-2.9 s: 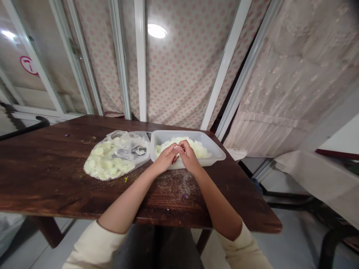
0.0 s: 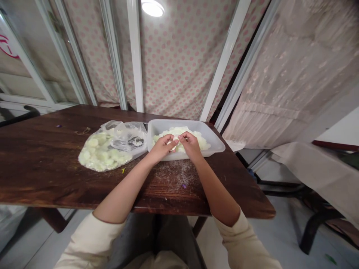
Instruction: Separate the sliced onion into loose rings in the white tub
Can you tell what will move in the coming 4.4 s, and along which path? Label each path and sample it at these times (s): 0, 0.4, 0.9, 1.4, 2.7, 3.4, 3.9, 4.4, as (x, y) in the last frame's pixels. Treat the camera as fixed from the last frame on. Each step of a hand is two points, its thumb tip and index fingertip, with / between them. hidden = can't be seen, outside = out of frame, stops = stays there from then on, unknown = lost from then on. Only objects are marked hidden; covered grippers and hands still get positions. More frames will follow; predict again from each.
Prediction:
left hand: (179, 140)/(176, 143) (180, 140)/(177, 143) (179, 140)/(174, 144) (178, 139)/(176, 142) (177, 138)/(174, 142) (172, 133)/(173, 140) (175, 138)/(173, 132) (179, 141)/(176, 142)
right hand: (179, 135)/(181, 140) (184, 133)/(185, 134) (180, 135)/(182, 142) (180, 136)/(180, 137) (183, 134)/(182, 134) (184, 134)/(188, 133) (177, 138)/(178, 144) (178, 138)/(179, 143)

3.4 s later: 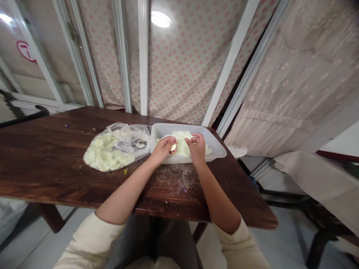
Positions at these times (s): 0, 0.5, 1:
left hand: (176, 137)/(176, 144) (178, 142)/(177, 136) (182, 145)/(179, 146)
right hand: (187, 138)/(191, 138) (180, 142)/(181, 147) (181, 142)/(181, 147)

